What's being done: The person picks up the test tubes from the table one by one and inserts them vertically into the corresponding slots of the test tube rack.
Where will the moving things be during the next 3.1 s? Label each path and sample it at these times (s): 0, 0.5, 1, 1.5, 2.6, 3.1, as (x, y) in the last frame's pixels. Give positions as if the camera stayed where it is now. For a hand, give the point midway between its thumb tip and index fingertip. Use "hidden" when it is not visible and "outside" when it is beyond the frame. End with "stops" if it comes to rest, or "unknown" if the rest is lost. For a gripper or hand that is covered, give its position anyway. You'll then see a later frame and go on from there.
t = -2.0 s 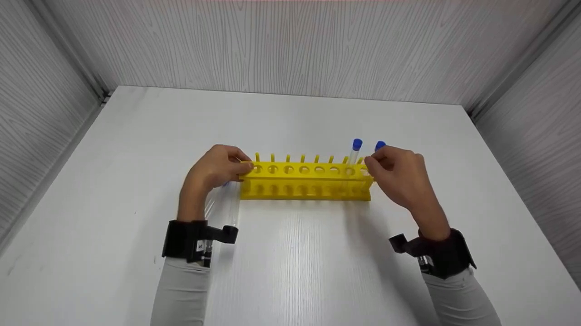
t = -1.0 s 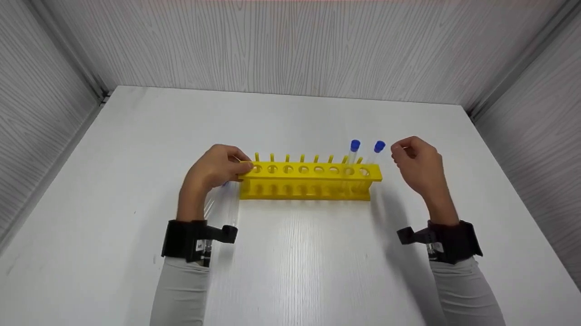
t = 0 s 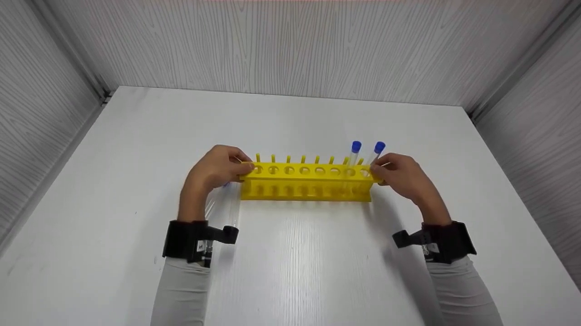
left hand: (250, 162) (250, 162) (250, 162) (249, 162) (210, 156) (207, 166)

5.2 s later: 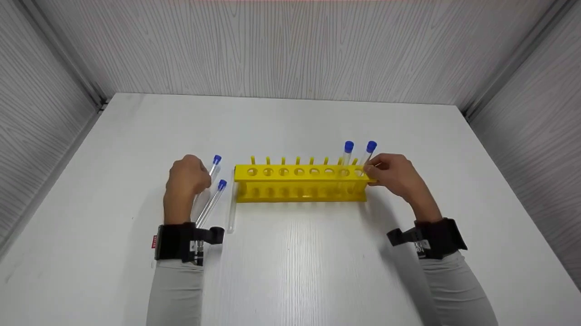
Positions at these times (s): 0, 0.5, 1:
clear test tube with blue cap: (203, 189) (209, 181) (215, 173)
left hand: (204, 175) (209, 165) (215, 159)

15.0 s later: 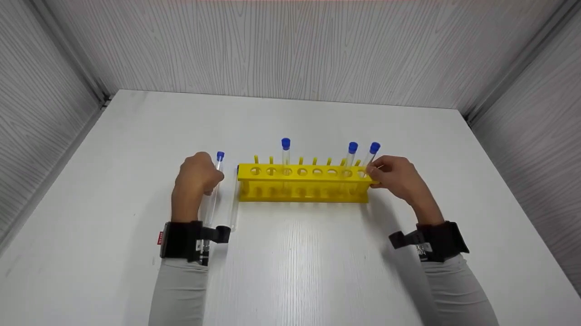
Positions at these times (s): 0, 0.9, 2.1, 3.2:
clear test tube with blue cap: (213, 190) (217, 180) (222, 164) (232, 158)
left hand: (213, 170) (215, 159) (221, 143) (231, 139)

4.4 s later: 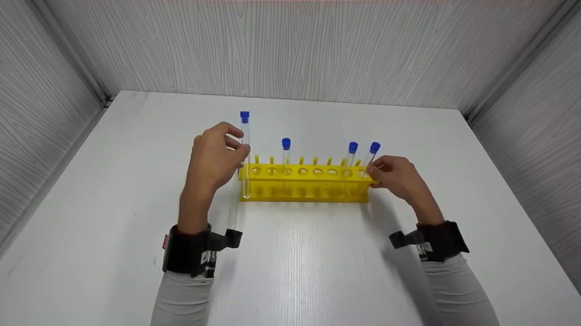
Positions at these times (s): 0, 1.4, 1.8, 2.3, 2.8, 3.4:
clear test tube with blue cap: (246, 156) (253, 150) (258, 151) (260, 147) (263, 144) (266, 149)
left hand: (242, 137) (246, 135) (253, 137) (255, 134) (258, 133) (261, 136)

